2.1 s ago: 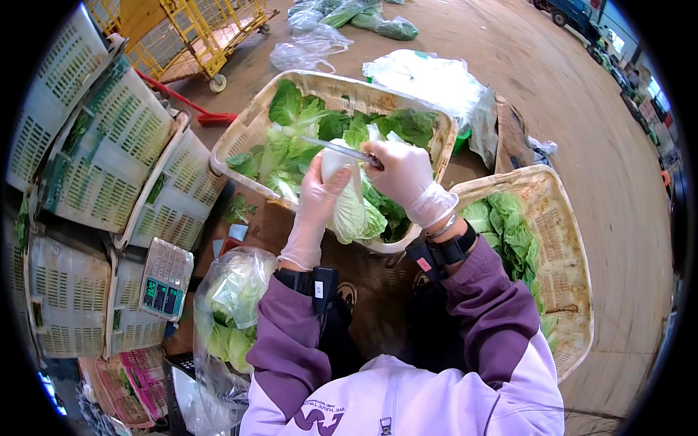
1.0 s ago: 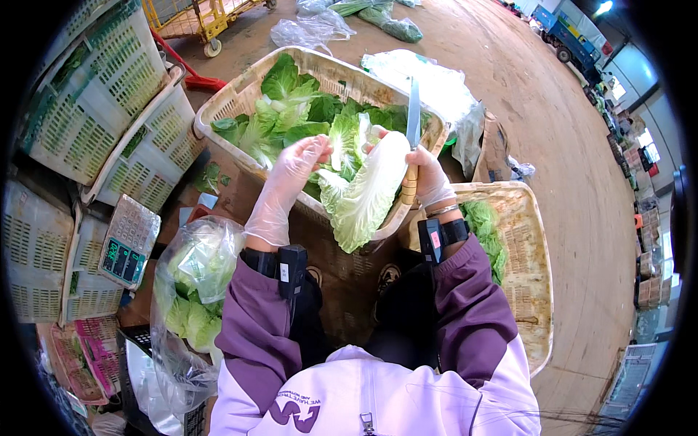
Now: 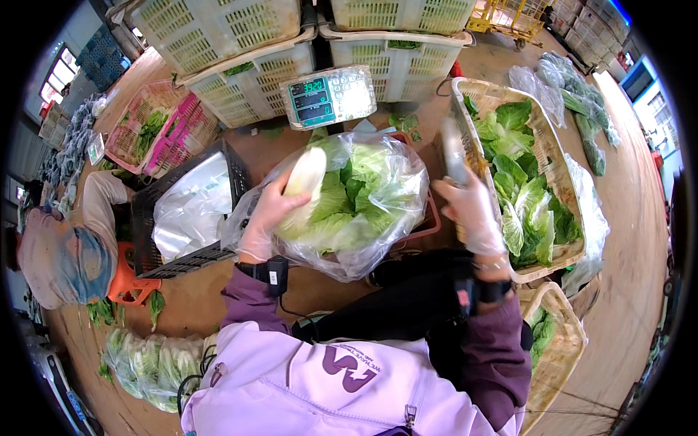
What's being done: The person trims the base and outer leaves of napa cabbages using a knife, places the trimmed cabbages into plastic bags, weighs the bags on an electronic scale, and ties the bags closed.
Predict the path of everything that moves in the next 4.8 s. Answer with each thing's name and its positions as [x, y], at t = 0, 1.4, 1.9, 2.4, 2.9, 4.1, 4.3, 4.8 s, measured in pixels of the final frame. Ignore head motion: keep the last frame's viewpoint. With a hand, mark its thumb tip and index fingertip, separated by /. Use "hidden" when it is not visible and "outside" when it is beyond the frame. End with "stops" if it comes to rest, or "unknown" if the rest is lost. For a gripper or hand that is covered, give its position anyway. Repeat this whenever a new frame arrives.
knife with wooden handle: [455, 161] [467, 160] [472, 165] [465, 155] [547, 365] [437, 413] [441, 413] [480, 401]
napa cabbage: [302, 192] [390, 201] [387, 200] [364, 202] hidden hidden hidden hidden
napa cabbage: hidden hidden hidden hidden [494, 418] [494, 418] [492, 426] [519, 425]
clear plastic bag of cabbages: [344, 205] [353, 187] [356, 192] [377, 190] [364, 196] stops
left hand: [313, 197]/[308, 167] [398, 189]/[399, 171] [400, 191]/[392, 164] [366, 208]/[374, 174] [342, 180]/[335, 182] [524, 305]/[520, 305] [522, 308]/[519, 307] [476, 388]/[481, 375]
right hand: [439, 181]/[450, 169] [450, 168]/[439, 155] [457, 170]/[445, 154] [444, 173]/[443, 170] [537, 367]/[534, 361] [422, 418]/[420, 421] [428, 412]/[424, 414] [467, 400]/[464, 398]

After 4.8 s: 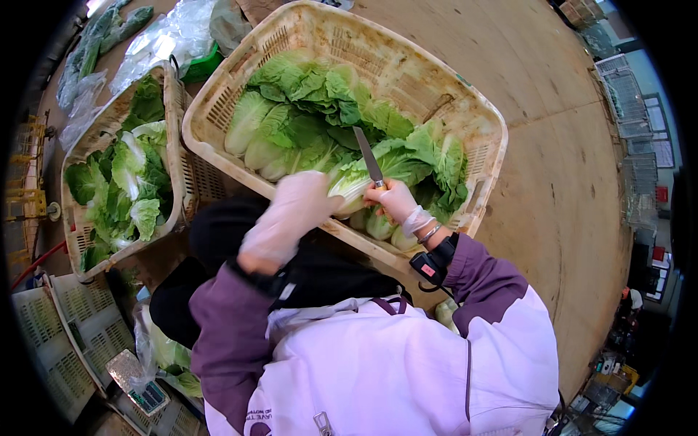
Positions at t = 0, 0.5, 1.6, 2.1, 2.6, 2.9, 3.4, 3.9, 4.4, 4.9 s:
knife with wooden handle: [372, 166] [407, 156] [93, 170] [100, 153] [84, 169] [89, 166] [99, 214] [84, 185] [83, 180] [78, 207]
napa cabbage: [373, 174] [374, 141] [55, 224] [57, 261] [52, 243] [68, 254] [61, 265] [58, 250] [63, 261] [70, 263]
outer cabbage leaf: hidden hidden hidden hidden hidden [47, 191] [89, 186] hidden hidden hidden
left hand: [336, 205]/[320, 194] [353, 176]/[331, 154] [81, 219]/[76, 204] [67, 288]/[62, 238] [75, 271]/[68, 236] [74, 251]/[72, 233] [80, 273]/[72, 243] [74, 256]/[73, 231] [70, 279]/[66, 245] [70, 280]/[67, 250]
right hand: [367, 192]/[368, 191] [392, 177]/[389, 173] [111, 203]/[106, 182] [100, 184]/[116, 171] [89, 214]/[92, 197] [93, 210]/[99, 200] [93, 210]/[108, 228] [95, 228]/[95, 204] [91, 219]/[92, 210] [84, 234]/[93, 227]

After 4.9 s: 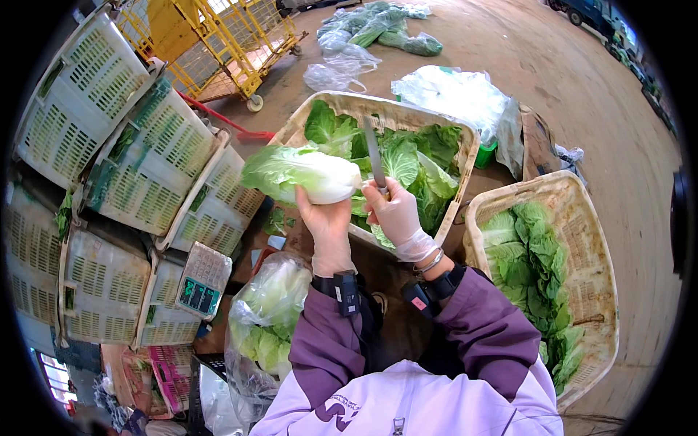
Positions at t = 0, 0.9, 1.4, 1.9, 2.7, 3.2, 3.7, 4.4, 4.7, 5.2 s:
knife with wooden handle: [376, 163] [419, 134] [447, 104] [393, 144] [401, 212] [400, 193] [384, 209] [390, 171] [394, 142] [423, 146]
napa cabbage: [305, 174] [390, 244] [443, 190] [387, 248] [387, 234] [380, 226] [385, 225] [385, 250] [391, 250] [303, 312]
left hand: [298, 186]/[312, 163] [353, 193]/[374, 183] [368, 213]/[356, 175] [361, 226]/[403, 199] [400, 240]/[399, 194] [395, 231]/[382, 191] [401, 232]/[384, 188] [369, 233]/[396, 207] [381, 240]/[407, 209] [264, 310]/[278, 259]
right hand: [365, 187]/[367, 188] [415, 177]/[396, 156] [447, 167]/[436, 130] [400, 197]/[386, 160] [429, 198]/[425, 188] [429, 196]/[426, 185] [417, 206]/[421, 198] [403, 207]/[389, 184] [395, 173]/[401, 172] [417, 183]/[417, 167]

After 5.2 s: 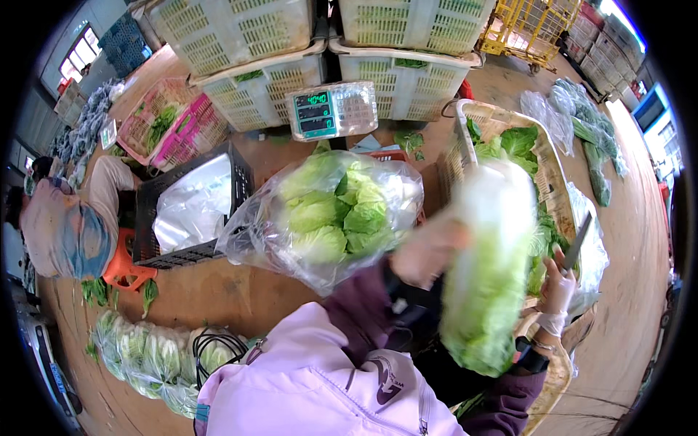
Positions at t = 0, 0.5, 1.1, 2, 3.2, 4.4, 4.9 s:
knife with wooden handle: [575, 249] [412, 173] [458, 187] [468, 203] outside [519, 384] [532, 391]
napa cabbage: [489, 267] [247, 203] [369, 204] [370, 226] hidden hidden hidden
clear plastic bag of cabbages: [330, 213] [330, 213] [319, 215] [330, 219] [341, 169] stops
left hand: [478, 235]/[499, 207] [265, 216]/[242, 161] [386, 224]/[388, 197] [361, 240]/[375, 202] [505, 351]/[519, 336] [500, 319]/[508, 309] [500, 312]/[506, 302]
right hand: [550, 260]/[555, 251] [384, 188]/[391, 186] [437, 198]/[430, 189] [440, 207]/[436, 206] [495, 430]/[493, 432] [512, 385]/[507, 390] [527, 388]/[518, 394]

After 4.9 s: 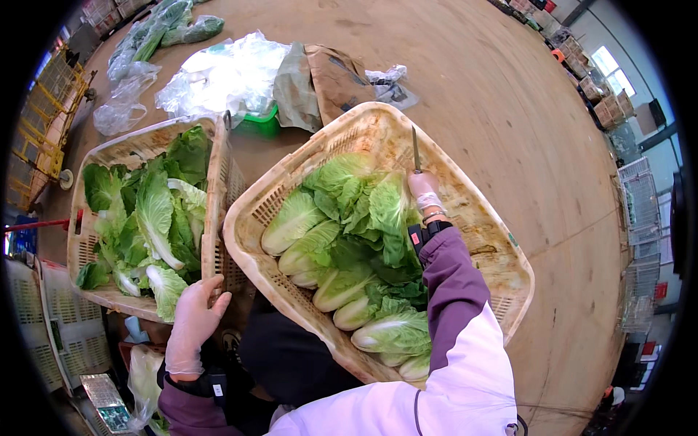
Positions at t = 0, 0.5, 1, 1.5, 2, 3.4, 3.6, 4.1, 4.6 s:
knife with wooden handle: [417, 158] [412, 183] [426, 189] [429, 255] [446, 224] [127, 191] [165, 234] [119, 244] [69, 257]
napa cabbage: [390, 205] [396, 215] [403, 223] [396, 237] [391, 247] [107, 343] [100, 342] [113, 338] [134, 349]
left hand: [227, 298]/[219, 280] [232, 300]/[223, 281] [235, 294]/[226, 276] [392, 219]/[385, 203] [387, 259]/[375, 246] [71, 361]/[78, 329] [84, 371]/[90, 342] [74, 356]/[81, 326] [78, 329]/[98, 301]
right hand: [407, 170]/[415, 179] [409, 192]/[411, 204] [420, 208]/[422, 214] [413, 264]/[425, 249] [430, 238]/[429, 228] [143, 245]/[146, 228] [161, 254]/[174, 245] [164, 251]/[163, 217] [88, 299]/[96, 277]

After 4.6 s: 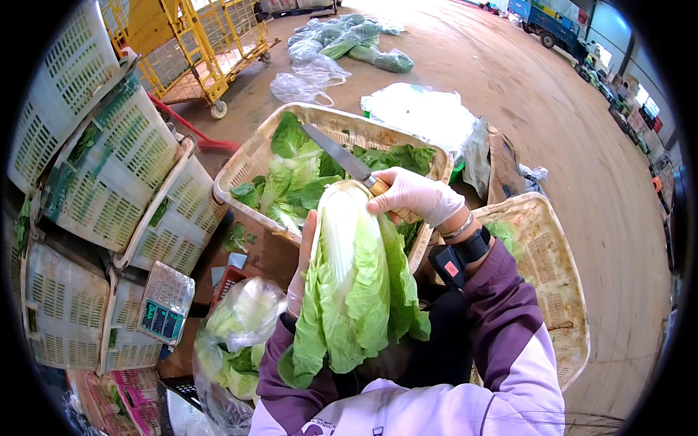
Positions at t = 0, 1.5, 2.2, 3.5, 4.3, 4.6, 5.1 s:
knife with wooden handle: [353, 167] [323, 176] [337, 132] [362, 197] [339, 209] [344, 219] [375, 191]
napa cabbage: [349, 272] [352, 253] [341, 262] [358, 257] [349, 249] stops
outer cabbage leaf: hidden hidden hidden [419, 259] [383, 167] stops
left hand: [305, 223]/[350, 216] [309, 212]/[326, 197] [289, 219]/[331, 201] [348, 248]/[351, 218] [352, 243]/[341, 210] [360, 254]/[350, 212] [365, 256]/[347, 214]
right hand: [365, 208]/[361, 199] [341, 215]/[346, 190] [347, 165]/[342, 124] [373, 215]/[380, 206] [373, 212]/[371, 202] [377, 217]/[377, 208] [398, 204]/[400, 198]

